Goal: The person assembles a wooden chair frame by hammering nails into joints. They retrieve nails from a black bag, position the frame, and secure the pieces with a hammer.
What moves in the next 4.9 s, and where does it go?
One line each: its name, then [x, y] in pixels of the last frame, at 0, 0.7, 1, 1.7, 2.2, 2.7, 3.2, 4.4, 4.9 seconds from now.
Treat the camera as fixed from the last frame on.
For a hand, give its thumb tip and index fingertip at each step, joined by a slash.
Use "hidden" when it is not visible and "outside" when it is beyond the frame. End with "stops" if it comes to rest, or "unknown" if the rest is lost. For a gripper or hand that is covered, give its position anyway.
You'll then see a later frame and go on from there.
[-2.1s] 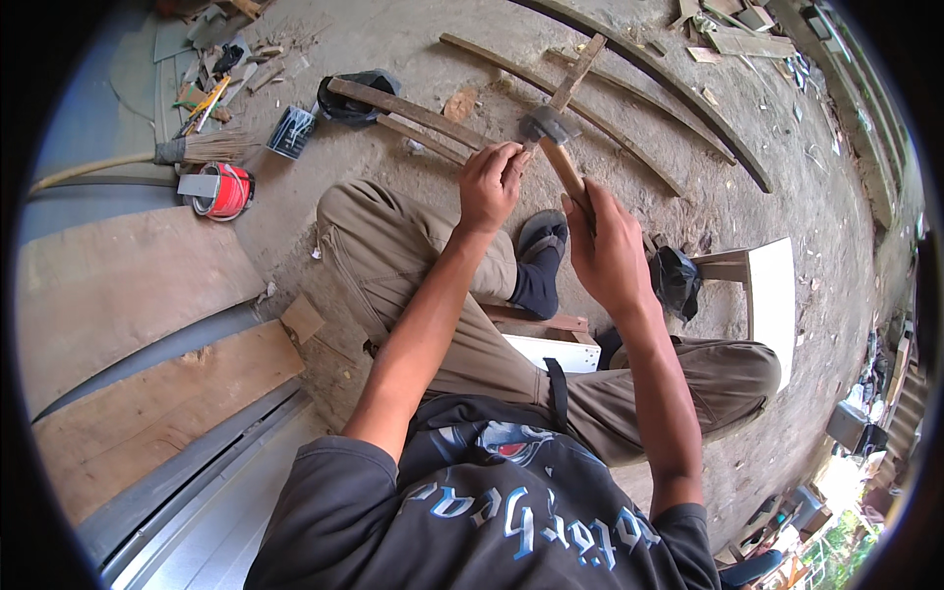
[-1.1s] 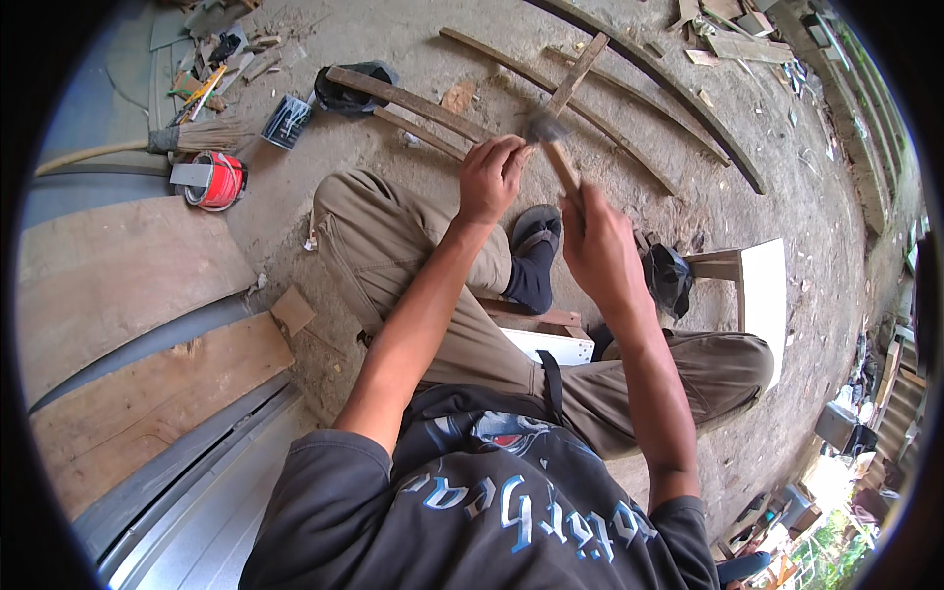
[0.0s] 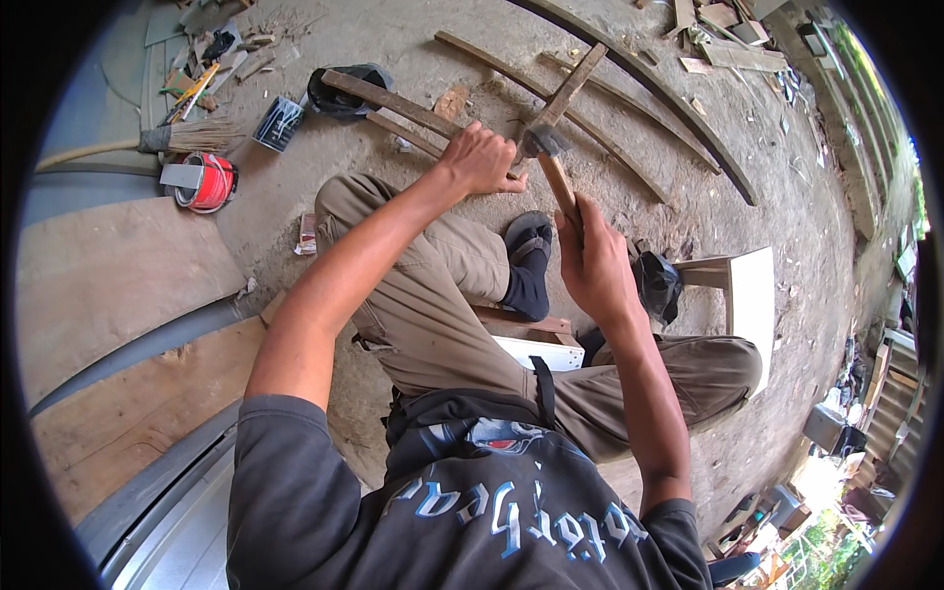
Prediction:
claw hammer with wooden handle: [556, 176] [567, 171] [564, 175] [597, 170] [587, 201] [571, 188] [561, 199] [554, 199] [608, 212]
left hand: [522, 180]/[490, 163] [527, 183]/[490, 166] [524, 186]/[488, 169] [520, 182]/[489, 165] [504, 169]/[489, 152] [485, 151]/[483, 153] stops
right hand: [564, 222]/[574, 198] [566, 219]/[578, 193] [563, 224]/[576, 200] [563, 213]/[577, 211] [570, 243]/[577, 228] [566, 249]/[576, 229] [570, 249]/[565, 254] [557, 252]/[556, 268] [590, 261]/[561, 270]

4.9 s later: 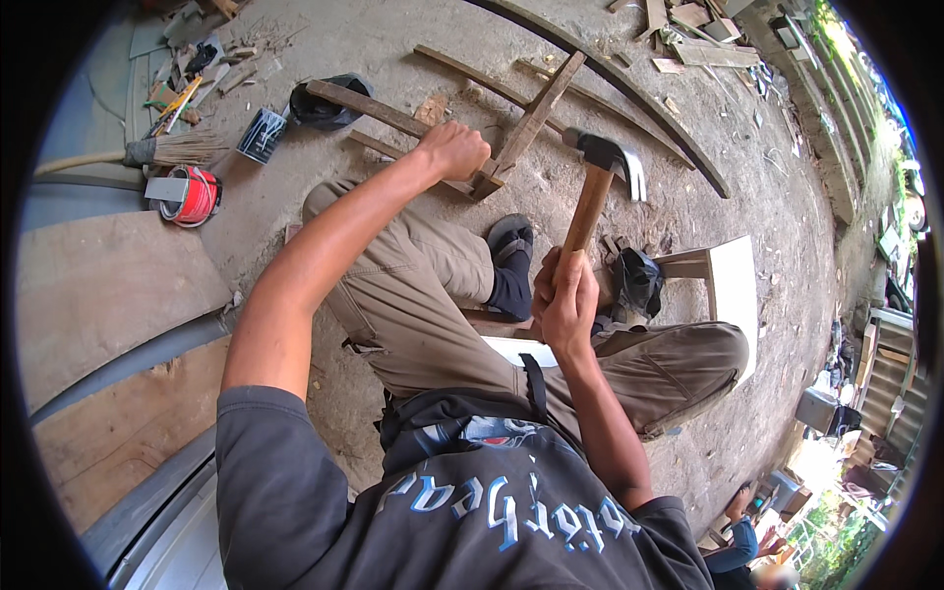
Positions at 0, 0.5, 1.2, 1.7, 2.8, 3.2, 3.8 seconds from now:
claw hammer with wooden handle: [588, 206] [541, 238] [558, 237] [558, 234] [572, 216] [540, 211] [550, 210]
right hand: [574, 254]/[546, 265] [535, 273]/[502, 284] [544, 267]/[507, 275] [545, 258]/[510, 271] [550, 259]/[543, 264] [546, 257]/[541, 269] [550, 255]/[543, 276]

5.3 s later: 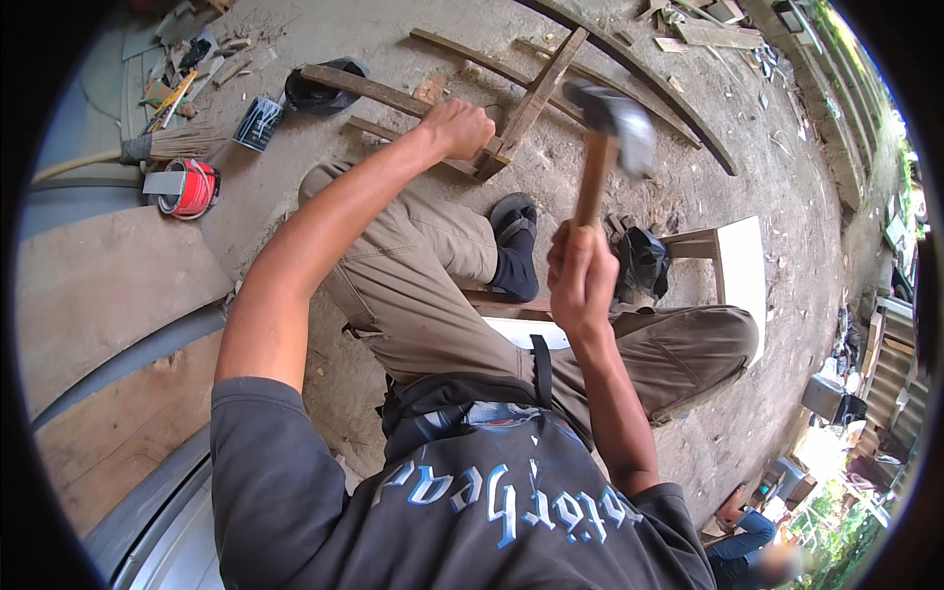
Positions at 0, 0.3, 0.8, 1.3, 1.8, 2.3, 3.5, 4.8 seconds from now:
claw hammer with wooden handle: [596, 174] [562, 187] [542, 185] [603, 168] [549, 184] [560, 181] [527, 220] [526, 222]
left hand: [468, 135]/[468, 137] [469, 134]/[468, 134] [471, 140]/[468, 140] [472, 143]/[470, 143] [474, 137]/[473, 140] [471, 138]/[471, 140] [496, 179]/[474, 144] [498, 180]/[472, 148]
right hand: [576, 230]/[556, 249] [555, 231]/[549, 254] [548, 227]/[546, 242] [576, 225]/[561, 242] [555, 231]/[553, 250] [557, 228]/[551, 252] [528, 226]/[500, 250] [528, 225]/[501, 252]

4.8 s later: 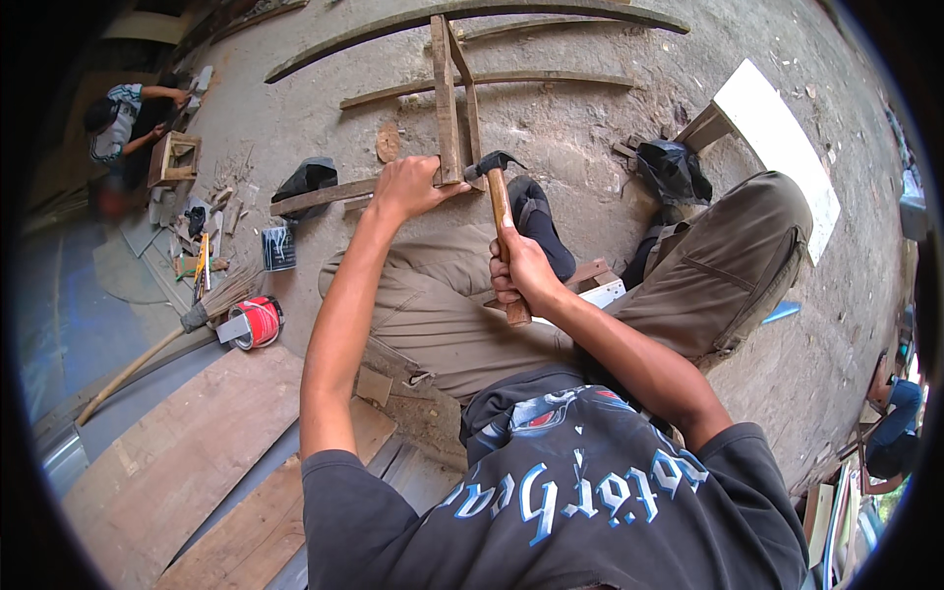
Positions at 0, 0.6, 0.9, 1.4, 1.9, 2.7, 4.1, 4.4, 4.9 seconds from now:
claw hammer with wooden handle: [503, 215] [504, 214] [507, 206] [497, 190] [499, 185] [491, 186] [515, 182] [504, 186] [492, 192]
right hand: [506, 217]/[498, 255] [506, 218]/[498, 253] [512, 223]/[507, 259] [510, 231]/[529, 250] [515, 224]/[535, 245] [510, 223]/[535, 231] [523, 216]/[535, 240] [515, 222]/[530, 242] [509, 229]/[528, 245]

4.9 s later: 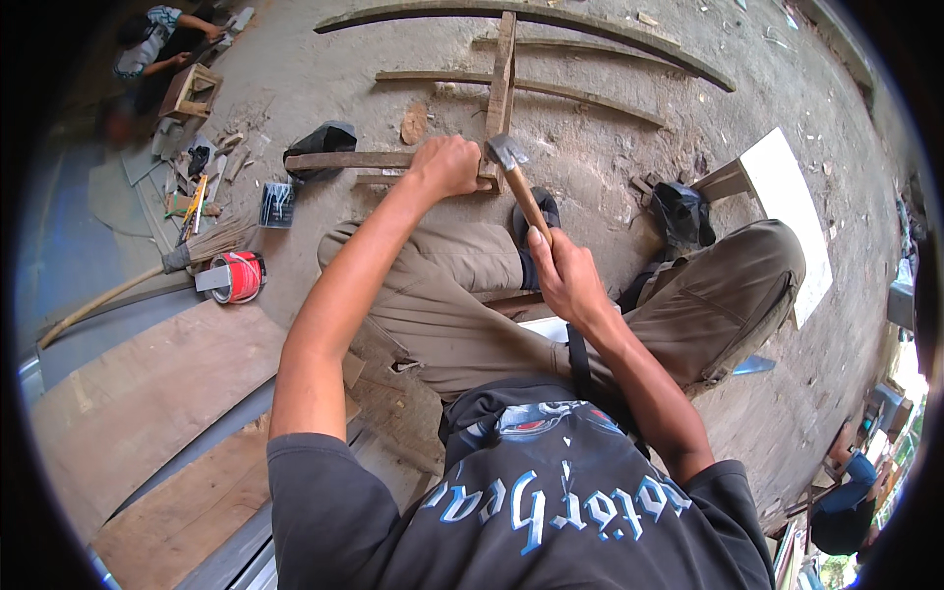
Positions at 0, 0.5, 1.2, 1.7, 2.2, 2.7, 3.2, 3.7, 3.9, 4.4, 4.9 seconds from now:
claw hammer with wooden handle: [524, 195] [515, 193] [539, 171] [533, 184] [533, 183] [535, 182] [530, 183] [527, 187] [529, 182] [539, 180] [533, 186]
left hand: [484, 183]/[461, 168] [484, 180]/[467, 168] [489, 177]/[475, 164] [491, 175]/[474, 164] [508, 187]/[471, 165] [511, 184]/[469, 166] [511, 183]/[467, 166] stops

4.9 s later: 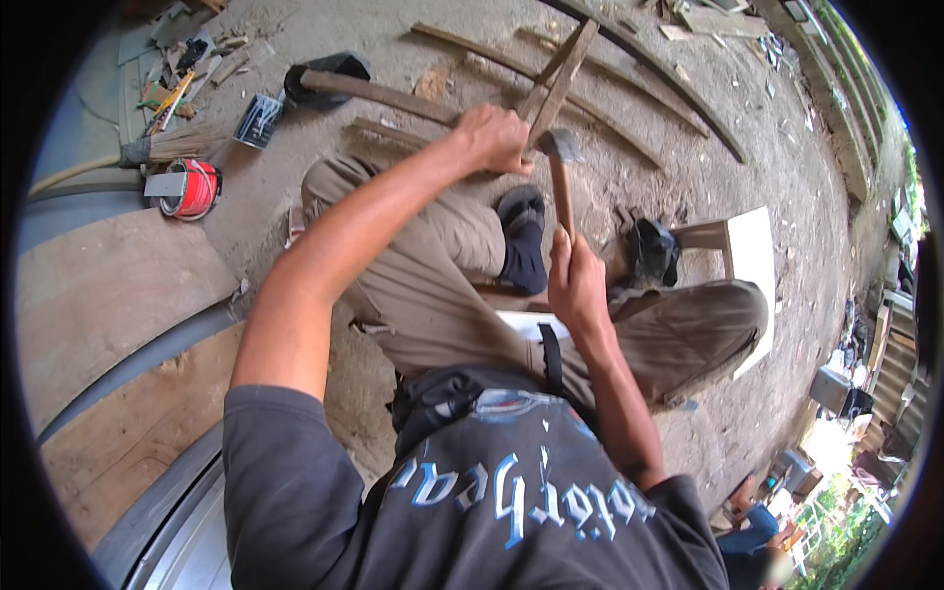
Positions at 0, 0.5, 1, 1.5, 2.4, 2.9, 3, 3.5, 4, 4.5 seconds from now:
claw hammer with wooden handle: [562, 186] [619, 192] [569, 186] [566, 187] [558, 184] [554, 189] [557, 191] [572, 180] [557, 186] [566, 182]
left hand: [529, 168]/[498, 143] [526, 171]/[498, 146] [516, 175]/[496, 146] [512, 175]/[488, 140] [514, 177]/[486, 142] [515, 173]/[495, 142] [515, 172]/[495, 143] [518, 169]/[504, 146] [511, 165]/[501, 149] [492, 149]/[490, 143]
right hand: [556, 236]/[563, 251] [576, 235]/[570, 259] [566, 230]/[566, 254] [563, 231]/[560, 257] [558, 229]/[557, 257] [556, 236]/[560, 256] [558, 237]/[563, 256] [571, 230]/[574, 251] [557, 233]/[563, 256] [563, 227]/[562, 255]

